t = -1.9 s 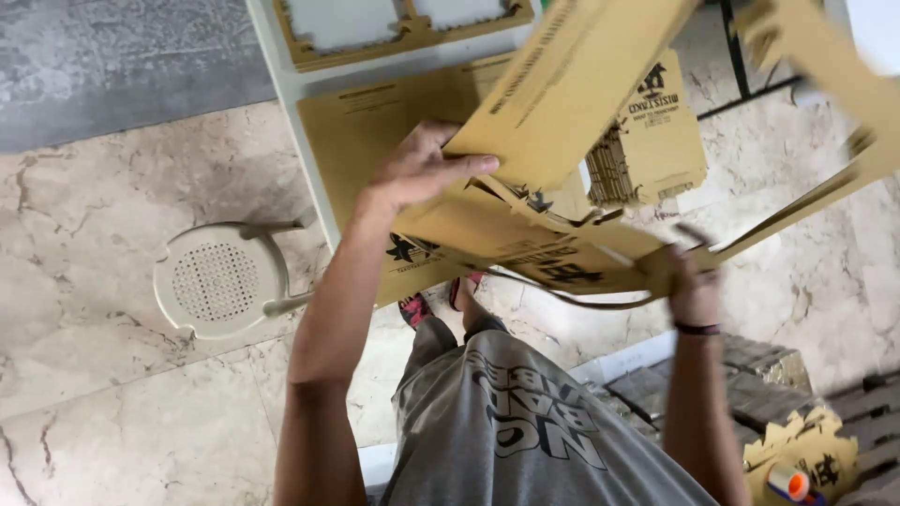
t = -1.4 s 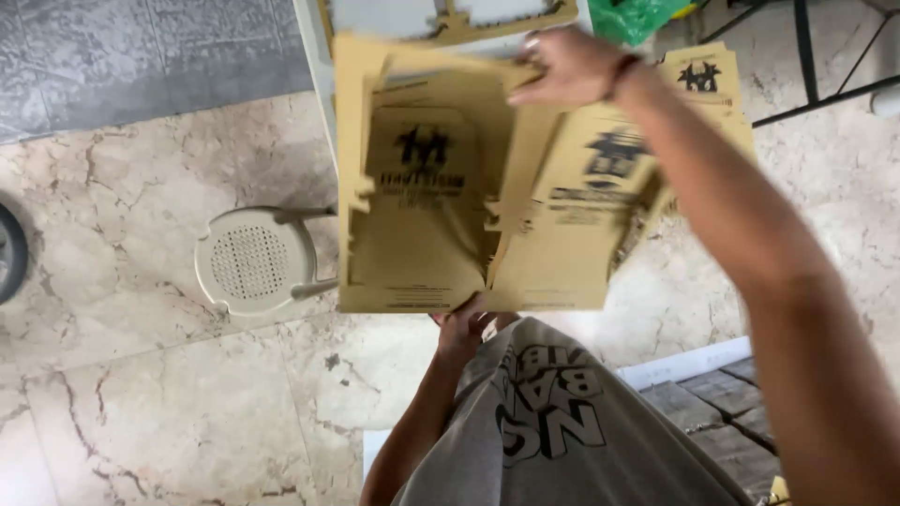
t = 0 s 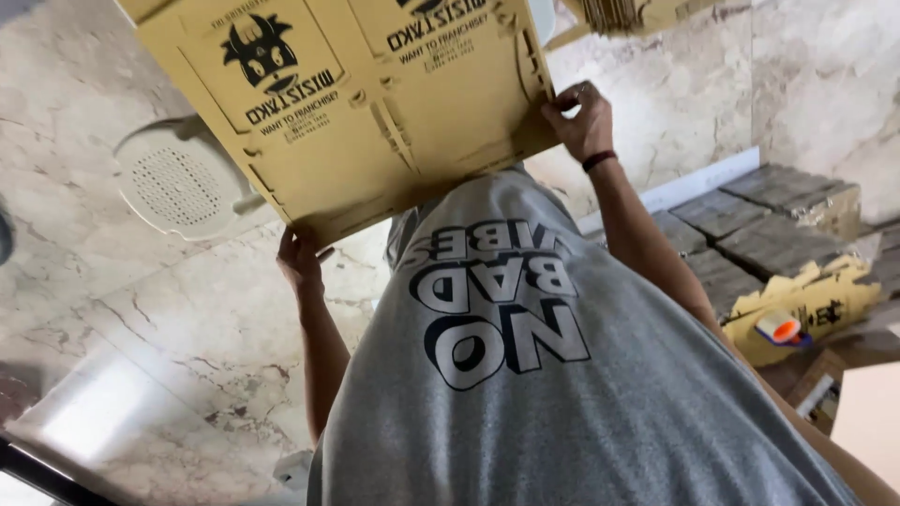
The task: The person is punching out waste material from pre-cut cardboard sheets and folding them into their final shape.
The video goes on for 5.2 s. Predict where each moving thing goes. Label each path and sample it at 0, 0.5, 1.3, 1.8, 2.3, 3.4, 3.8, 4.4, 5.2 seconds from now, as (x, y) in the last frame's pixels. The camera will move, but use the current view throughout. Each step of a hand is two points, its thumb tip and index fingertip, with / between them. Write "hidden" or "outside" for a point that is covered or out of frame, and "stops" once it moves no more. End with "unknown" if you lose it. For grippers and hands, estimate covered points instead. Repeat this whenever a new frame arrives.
left hand: (310, 240)/(312, 231) (286, 230)/(261, 220) (188, 109)/(182, 84) (196, 101)/(187, 89) (200, 106)/(126, 86) (203, 112)/(180, 89) (373, 121)/(354, 85) (389, 174)/(358, 142) outside
right hand: (548, 108)/(560, 105) (539, 99)/(555, 95) (522, 35)/(528, 30) (533, 28)/(537, 22) (534, 24)/(544, 20) (551, 39)/(563, 42) (575, 118)/(563, 121) (558, 142)/(559, 142) (558, 115)/(563, 113)

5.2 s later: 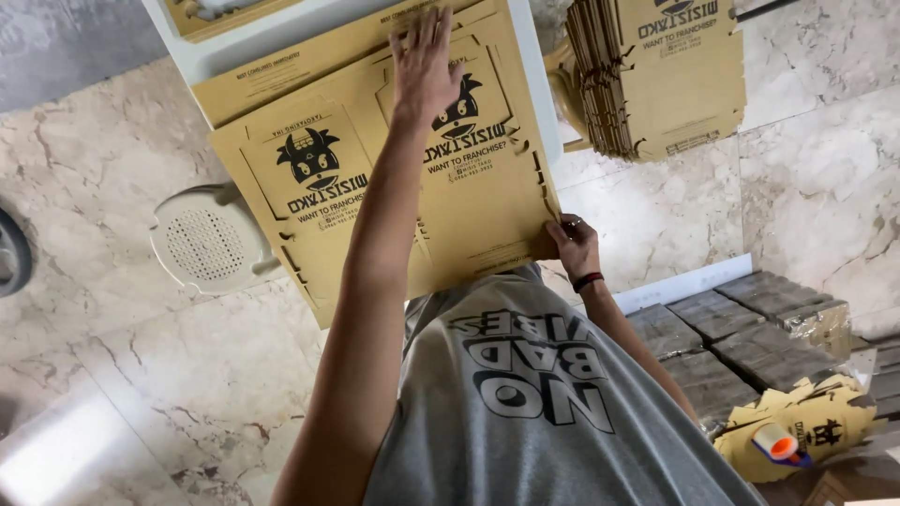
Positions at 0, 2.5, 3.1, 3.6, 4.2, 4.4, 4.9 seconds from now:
printed die-cut cardboard sheet: (394, 171) (380, 185) (373, 180) stops
left hand: (467, 65)/(445, 6) (439, 86)/(511, 35) (488, 128)/(505, 127) (484, 134)/(500, 127) (489, 141)/(485, 130) (476, 118)/(531, 106) (396, 74)/(385, 47)
right hand: (547, 222)/(552, 221) (510, 215)/(522, 227) (509, 213)/(505, 211) (508, 207)/(519, 215) (505, 199)/(516, 206) (513, 195)/(543, 178) (534, 236)/(547, 233)

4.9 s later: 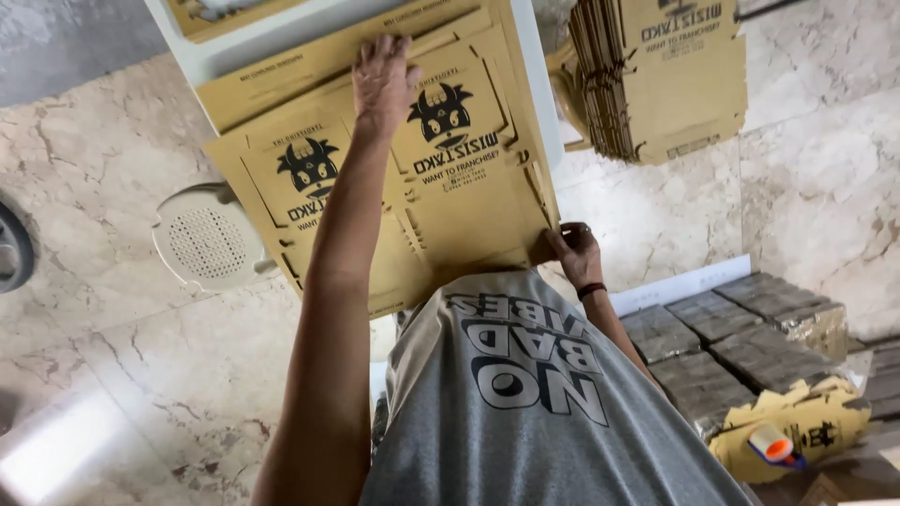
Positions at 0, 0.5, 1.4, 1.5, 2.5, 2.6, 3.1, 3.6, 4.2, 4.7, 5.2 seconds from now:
printed die-cut cardboard sheet: (391, 171) (388, 176) (384, 189) (385, 187) (382, 183) (382, 177) (379, 187) (388, 185) (375, 185) (385, 188) (388, 179)
left hand: (414, 67)/(404, 39) (411, 65)/(416, 20) (438, 94)/(430, 34) (458, 79)/(476, 76) (486, 103)/(485, 116) (508, 89)/(490, 117) (436, 103)/(444, 88) (283, 234)/(236, 224) (289, 254)/(270, 241) (283, 263)/(275, 255) (283, 268)/(282, 263)
right hand: (549, 231)/(561, 228) (555, 230)/(566, 226) (524, 280)/(524, 223) (534, 217)/(524, 213) (499, 182)/(508, 184) (500, 184)/(508, 188) (503, 205)/(515, 214) (514, 181)/(522, 163) (493, 183)/(528, 200) (524, 160)/(539, 134) (538, 200)/(545, 187)

